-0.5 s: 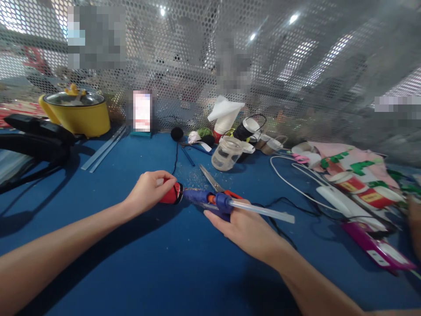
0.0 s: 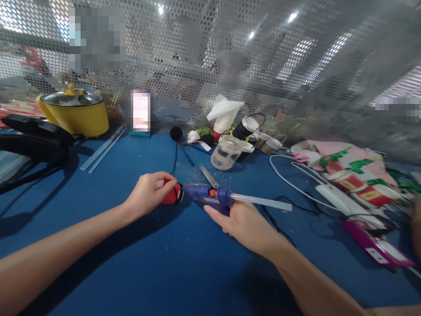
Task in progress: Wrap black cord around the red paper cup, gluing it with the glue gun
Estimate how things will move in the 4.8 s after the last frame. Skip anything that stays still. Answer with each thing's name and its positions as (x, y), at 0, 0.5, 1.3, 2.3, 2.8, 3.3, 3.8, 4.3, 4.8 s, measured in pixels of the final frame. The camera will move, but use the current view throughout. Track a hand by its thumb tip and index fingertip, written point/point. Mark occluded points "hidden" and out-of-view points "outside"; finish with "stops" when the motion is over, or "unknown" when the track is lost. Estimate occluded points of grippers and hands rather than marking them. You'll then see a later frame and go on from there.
red paper cup: (170, 194) (171, 194) (168, 193) (171, 194) (169, 193) (168, 188) (167, 183) (171, 184) (173, 187)
blue hot glue gun: (210, 195) (209, 189) (208, 201) (210, 187) (211, 195) (227, 175) (239, 138) (245, 138) (245, 138)
black cord: (175, 165) (175, 165) (175, 165) (174, 163) (173, 162) (174, 159) (173, 156) (173, 157) (188, 169)
left hand: (176, 181)/(176, 185) (177, 183)/(177, 186) (174, 179)/(173, 184) (176, 185)/(177, 186) (175, 180)/(174, 184) (174, 174)/(173, 178) (173, 171)/(171, 174) (175, 178)/(178, 177) (176, 179)/(178, 176)
right hand: (207, 205)/(214, 216) (206, 198)/(210, 210) (206, 209)/(212, 220) (205, 199)/(221, 218) (207, 208)/(221, 224) (218, 191)/(222, 196) (236, 135)/(235, 145) (220, 139)/(213, 156) (186, 159)/(186, 164)

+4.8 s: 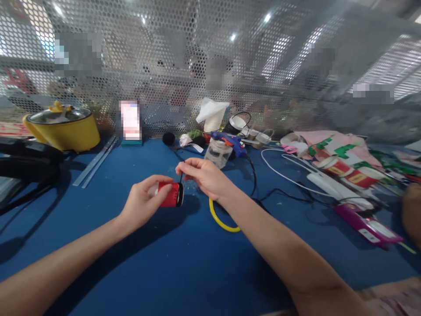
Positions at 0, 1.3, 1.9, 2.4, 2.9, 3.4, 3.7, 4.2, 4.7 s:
blue hot glue gun: (228, 140) (228, 140) (228, 140) (228, 140) (228, 140) (228, 140) (228, 140) (230, 141) (226, 154)
black cord: (181, 176) (181, 177) (180, 175) (182, 176) (187, 175) (172, 173) (167, 169) (164, 166) (163, 166)
left hand: (170, 186)/(172, 183) (173, 193)/(177, 191) (171, 194)/(175, 191) (177, 204)/(180, 195) (176, 193)/(174, 170) (180, 197)/(183, 186) (176, 190)/(178, 190) (170, 188)/(171, 188) (170, 186)/(169, 190)
right hand: (177, 165)/(179, 171) (176, 172)/(179, 180) (174, 176)/(178, 185) (185, 167)/(189, 184) (191, 181)/(193, 177) (191, 179)/(178, 173) (209, 165)/(199, 171) (228, 138)/(230, 148) (221, 170)/(215, 169)

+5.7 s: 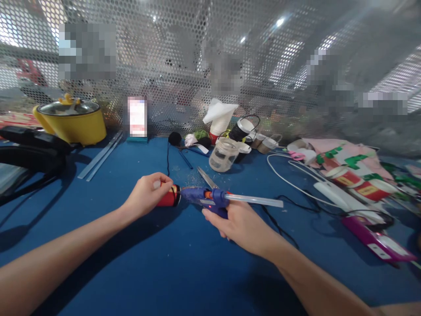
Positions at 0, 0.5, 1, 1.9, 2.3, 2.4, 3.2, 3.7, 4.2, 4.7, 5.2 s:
blue hot glue gun: (207, 197) (207, 197) (205, 202) (206, 202) (205, 201) (205, 202) (207, 199) (207, 195) (204, 189) (207, 195) (206, 200)
right hand: (205, 210)/(213, 221) (204, 209)/(209, 220) (204, 213)/(210, 223) (204, 213)/(211, 225) (203, 214)/(210, 225) (203, 214)/(210, 225) (203, 211)/(210, 223) (202, 207)/(207, 218) (200, 202)/(204, 213) (203, 208)/(207, 217) (202, 213)/(208, 222)

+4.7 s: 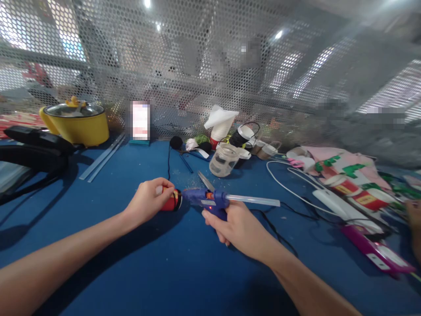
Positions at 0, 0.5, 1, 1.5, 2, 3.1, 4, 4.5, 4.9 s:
red paper cup: (169, 201) (168, 200) (171, 202) (171, 202) (169, 193) (170, 192) (170, 194) (173, 200) (175, 201)
blue hot glue gun: (209, 199) (207, 204) (209, 196) (215, 187) (240, 144) (239, 148) stops
black cord: (169, 167) (169, 167) (169, 167) (169, 168) (168, 163) (169, 172) (188, 173) (189, 174) (188, 177)
left hand: (173, 188)/(173, 191) (171, 187)/(172, 191) (175, 190)/(176, 193) (175, 192)/(176, 193) (172, 184)/(173, 185) (174, 197)/(180, 194) (175, 185)/(175, 186) (179, 188)/(176, 190) (180, 192)/(180, 194)
right hand: (204, 212)/(208, 221) (203, 217)/(209, 226) (204, 210)/(209, 219) (208, 201)/(210, 208) (233, 147)/(233, 153) (171, 173)/(172, 177) (182, 164)/(184, 168) (184, 162)/(187, 168) (182, 166)/(184, 171)

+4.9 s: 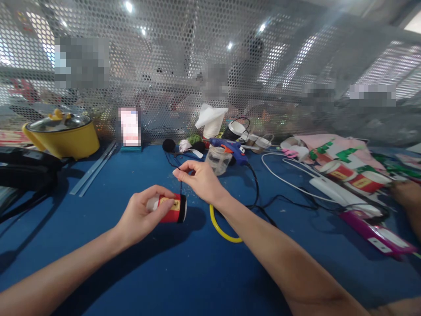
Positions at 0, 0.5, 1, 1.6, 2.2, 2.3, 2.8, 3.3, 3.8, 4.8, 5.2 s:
red paper cup: (169, 209) (167, 206) (166, 205) (165, 198) (165, 206) (164, 205) (171, 218) (169, 209) (164, 210) stops
blue hot glue gun: (229, 147) (229, 147) (229, 147) (229, 147) (229, 147) (229, 147) (229, 147) (229, 148) (238, 136) (206, 210) (206, 211)
black cord: (181, 183) (177, 182) (173, 180) (172, 172) (169, 178) (170, 176) (167, 181) (168, 176) (163, 176) stops
left hand: (173, 200)/(174, 201) (170, 203)/(172, 201) (169, 198)/(169, 196) (166, 197)/(168, 189) (169, 191)/(173, 187) (170, 193)/(174, 190) (178, 215)/(185, 212) (173, 202)/(175, 202) (170, 201)/(170, 201) (170, 196)/(169, 200) (169, 195)/(169, 200)
right hand: (173, 171)/(177, 176) (170, 179)/(174, 184) (168, 181)/(172, 186) (181, 164)/(186, 180) (175, 204)/(186, 212) (182, 197)/(186, 205) (183, 195)/(168, 193) (233, 140)/(236, 155) (228, 154)/(226, 154) (202, 222)/(204, 230) unknown

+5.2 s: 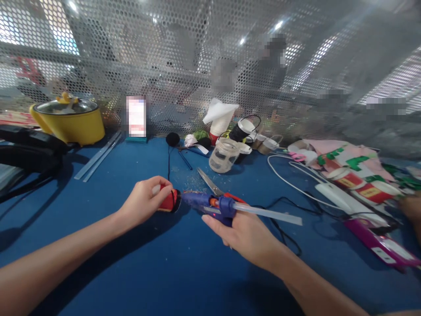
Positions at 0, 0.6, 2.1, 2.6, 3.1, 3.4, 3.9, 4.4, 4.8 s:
blue hot glue gun: (210, 204) (210, 206) (211, 206) (210, 197) (211, 201) (211, 206) (210, 211) (212, 198) (208, 193)
left hand: (173, 186)/(172, 192) (173, 187)/(172, 191) (173, 188)/(173, 191) (174, 191)/(174, 192) (173, 189)/(173, 192) (173, 188)/(172, 191) (172, 187)/(172, 190) (173, 193)/(173, 192) (173, 196)/(175, 193)

